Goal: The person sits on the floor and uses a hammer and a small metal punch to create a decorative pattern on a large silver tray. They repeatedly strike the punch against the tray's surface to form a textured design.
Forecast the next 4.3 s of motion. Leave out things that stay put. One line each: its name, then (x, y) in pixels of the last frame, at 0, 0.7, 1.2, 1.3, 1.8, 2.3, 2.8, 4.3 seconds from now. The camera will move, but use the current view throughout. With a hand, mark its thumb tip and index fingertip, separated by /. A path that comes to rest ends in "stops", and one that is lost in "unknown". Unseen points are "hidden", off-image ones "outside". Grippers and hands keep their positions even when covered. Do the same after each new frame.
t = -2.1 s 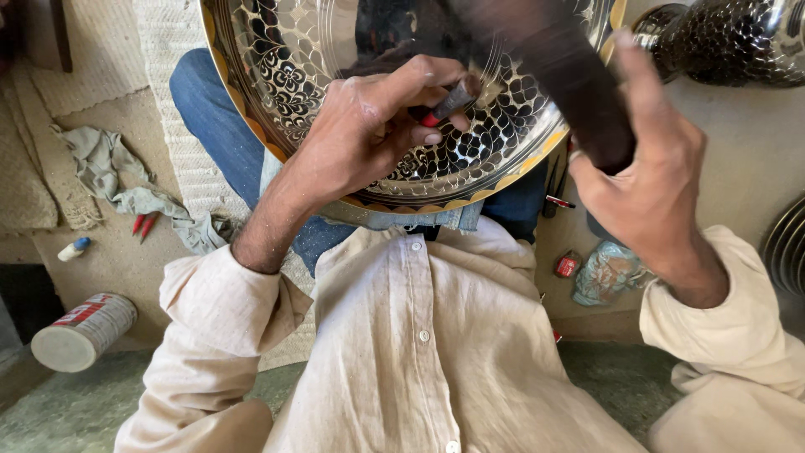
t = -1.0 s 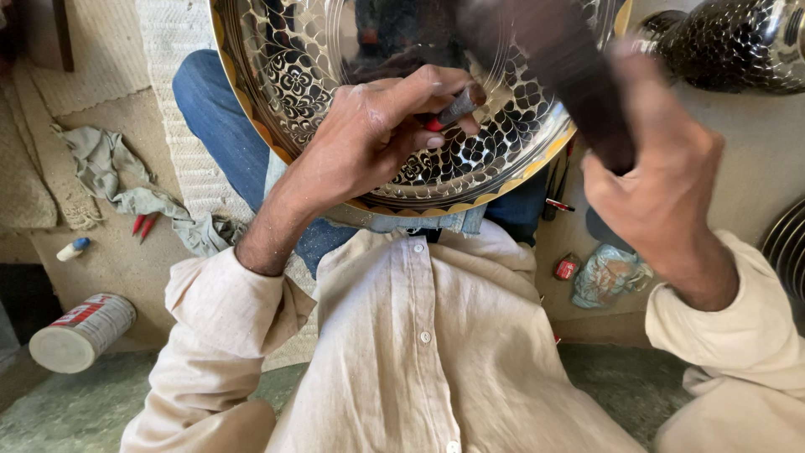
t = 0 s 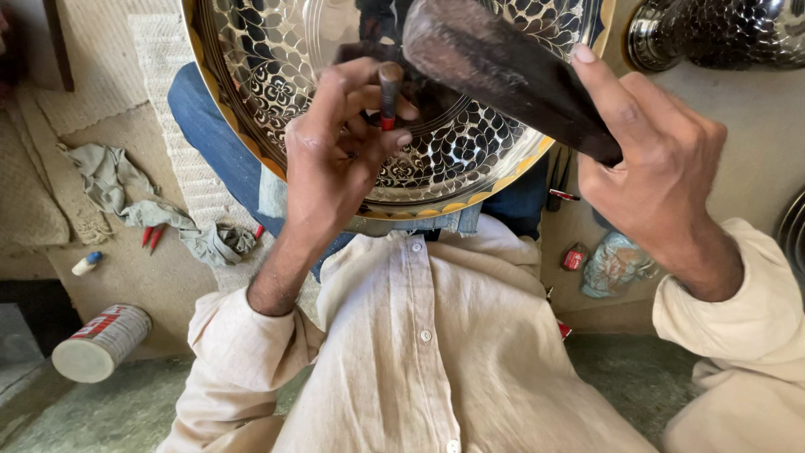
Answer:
dark wooden mallet: (535, 86) (519, 75) (527, 72) (518, 73) (520, 81) (604, 70) (516, 89) (623, 164)
metal punch with red band: (389, 103) (405, 111) (409, 107) (411, 104) (413, 110) (411, 110) (411, 117) (437, 161)
left hand: (403, 130)/(384, 75) (411, 132)/(409, 82) (408, 130)/(415, 72) (407, 131)/(416, 74) (409, 132)/(415, 82) (405, 135)/(414, 82) (402, 134)/(417, 80) (429, 187)/(467, 140)
right hand: (594, 121)/(589, 60) (594, 132)/(595, 71) (583, 125)/(575, 42) (583, 127)/(558, 51) (577, 136)/(572, 39) (578, 118)/(600, 32) (589, 121)/(585, 37) (542, 210)/(603, 171)

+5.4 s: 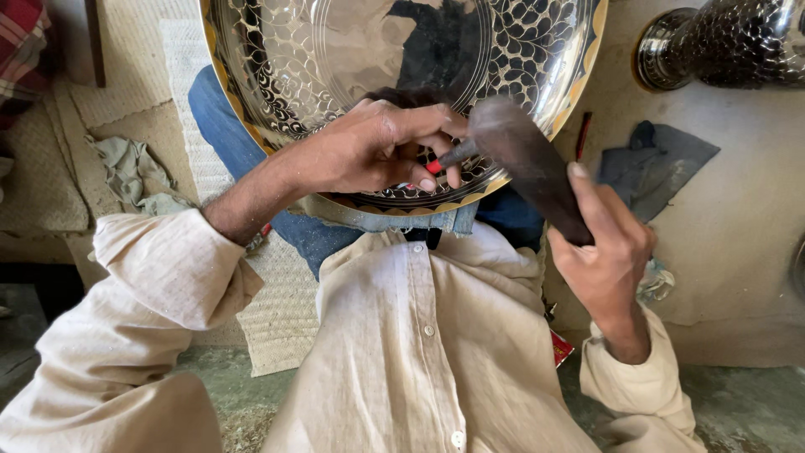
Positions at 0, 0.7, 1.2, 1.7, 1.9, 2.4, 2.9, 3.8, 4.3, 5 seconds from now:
dark wooden mallet: (541, 174) (552, 156) (626, 140) (538, 164) (537, 165) (583, 163) (681, 233) (584, 132) (560, 125) (673, 108)
metal punch with red band: (452, 157) (450, 154) (452, 154) (450, 161) (451, 162) (446, 166) (396, 116) (424, 134) (434, 142) (426, 128)
left hand: (442, 181)/(481, 138) (436, 177)/(469, 133) (438, 181)/(477, 132) (441, 183)/(479, 135) (442, 186)/(478, 139) (436, 186)/(479, 141) (407, 136)/(411, 82) (410, 162)/(431, 103) (417, 167)/(449, 108) (420, 161)/(425, 94)
right hand: (557, 218)/(618, 165) (563, 209)/(611, 137) (564, 207)/(628, 131) (558, 212)/(615, 132) (556, 214)/(609, 133) (553, 222)/(620, 138) (559, 204)/(629, 188) (547, 200)/(601, 157) (560, 201)/(594, 134) (586, 170)/(661, 85)

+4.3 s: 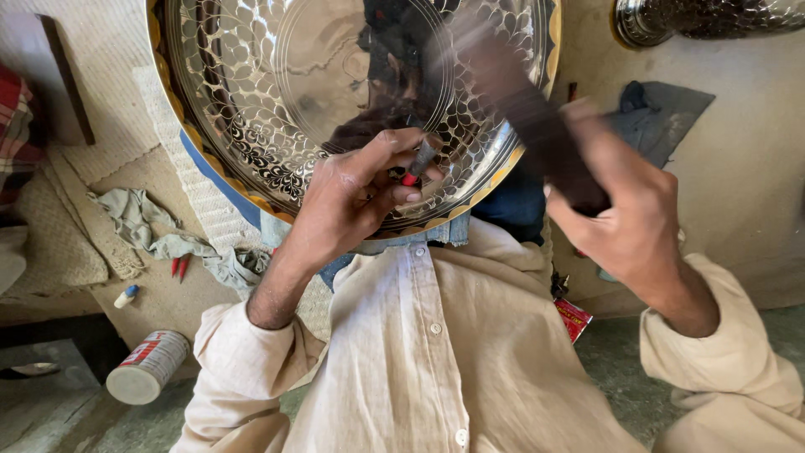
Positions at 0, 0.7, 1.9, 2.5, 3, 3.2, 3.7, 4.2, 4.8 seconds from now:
dark wooden mallet: (538, 126) (643, 99) (518, 100) (520, 98) (491, 128) (521, 96) (672, 71) (495, 118) (488, 93)
metal punch with red band: (418, 165) (408, 151) (407, 155) (410, 155) (413, 159) (375, 141) (392, 149) (397, 153) (389, 145)
left hand: (406, 190)/(425, 133) (408, 182)/(401, 120) (403, 180)/(408, 125) (404, 181)/(410, 128) (402, 180)/(410, 135) (397, 169)/(374, 121) (407, 175)/(385, 121) (405, 173)/(393, 125) (408, 168)/(380, 123)
right hand: (552, 197)/(572, 133) (571, 166)/(625, 84) (553, 173)/(542, 68) (551, 170)/(546, 69) (557, 179)/(524, 94) (543, 159)/(561, 62) (612, 132)/(698, 30) (560, 146)/(510, 71) (559, 125)/(520, 50)

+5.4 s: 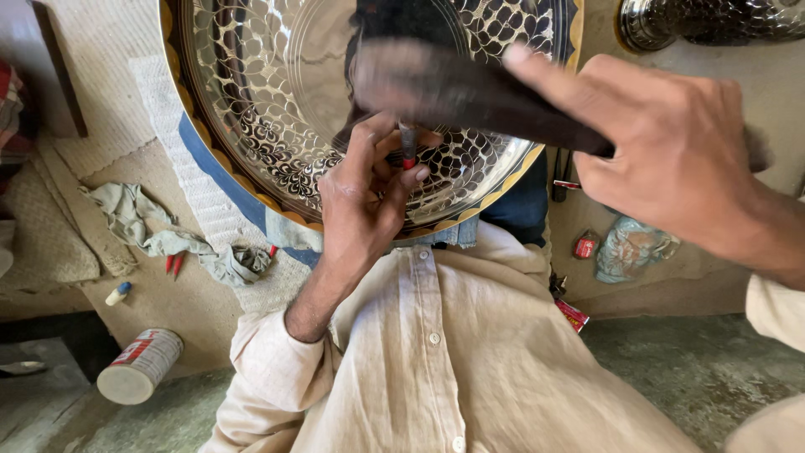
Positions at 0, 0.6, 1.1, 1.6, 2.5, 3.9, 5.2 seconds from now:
dark wooden mallet: (503, 103) (509, 104) (571, 62) (612, 99) (694, 297) (633, 191) (591, 195)
metal punch with red band: (409, 147) (411, 146) (414, 145) (373, 145) (457, 229) (460, 214) (460, 216)
left hand: (418, 167)/(398, 124) (417, 168)/(401, 127) (420, 168)/(406, 117) (393, 171)/(380, 119) (434, 252)/(491, 224) (440, 231)/(496, 203) (438, 229)/(492, 209)
right hand: (579, 124)/(543, 32) (585, 131)/(552, 35) (586, 136)/(559, 25) (574, 175)/(637, 92) (585, 272)/(699, 268) (571, 250)/(641, 178) (584, 230)/(603, 186)

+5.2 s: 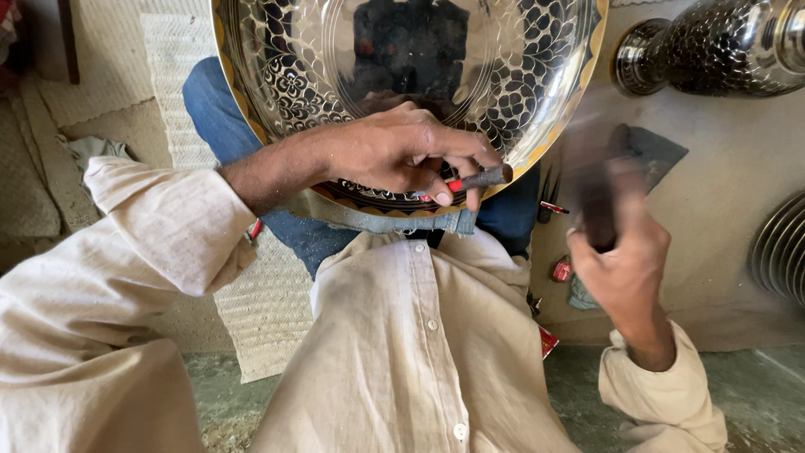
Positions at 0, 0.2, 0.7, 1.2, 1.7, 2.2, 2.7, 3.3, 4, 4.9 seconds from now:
dark wooden mallet: (594, 189) (593, 187) (586, 185) (609, 192) (688, 216) (574, 144) (618, 114) (616, 114) (574, 145) (629, 139)
metal punch with red band: (472, 181) (471, 181) (472, 184) (469, 144) (466, 161) (468, 149) (470, 150) (469, 151) (470, 159) (451, 127)
left hand: (446, 194)/(505, 175) (444, 192)/(504, 177) (449, 196)/(504, 173) (457, 174)/(496, 122) (452, 187)/(497, 141) (458, 178)/(491, 124) (458, 176)/(496, 123) (456, 177)/(492, 127) (456, 181)/(493, 134) (442, 156)/(464, 105)
right hand: (581, 227)/(608, 177) (577, 229)/(615, 166) (569, 231)/(623, 163) (521, 201)/(560, 182) (589, 211)/(735, 188) (567, 205)/(617, 132) (564, 190)/(636, 108) (564, 194)/(625, 111) (571, 205)/(612, 122) (540, 197)/(586, 168)

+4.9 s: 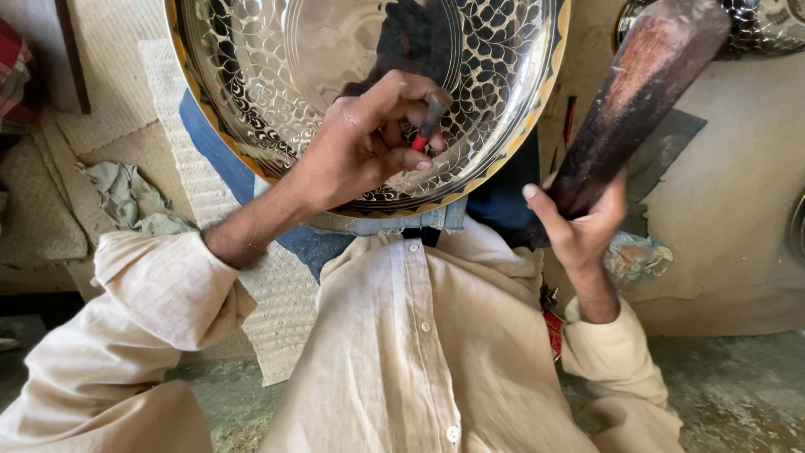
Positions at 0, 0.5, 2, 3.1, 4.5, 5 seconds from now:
dark wooden mallet: (623, 120) (550, 122) (517, 106) (593, 67) (501, 82) (576, 61)
left hand: (421, 157)/(436, 104) (433, 162)/(453, 107) (436, 158)/(446, 96) (423, 132)/(424, 81) stops
right hand: (534, 188)/(580, 153) (551, 166)/(634, 83) (569, 152)/(572, 70) (567, 129)/(648, 49) (564, 121)/(555, 34) (562, 130)/(570, 42)

